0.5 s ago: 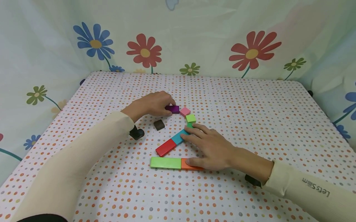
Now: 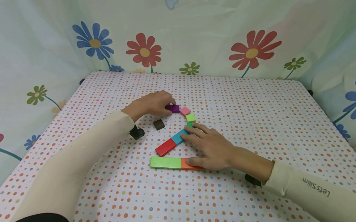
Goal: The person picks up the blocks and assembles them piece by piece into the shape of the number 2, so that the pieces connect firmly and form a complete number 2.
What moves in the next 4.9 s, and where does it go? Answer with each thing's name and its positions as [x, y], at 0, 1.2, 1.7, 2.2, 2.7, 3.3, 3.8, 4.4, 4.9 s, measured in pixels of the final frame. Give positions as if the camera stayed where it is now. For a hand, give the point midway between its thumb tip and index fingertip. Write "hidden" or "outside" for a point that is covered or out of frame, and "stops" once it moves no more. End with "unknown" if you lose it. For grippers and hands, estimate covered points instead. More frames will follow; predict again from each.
left hand: [181, 111] [179, 107] [177, 108] [173, 114] [174, 120] [171, 124] stops

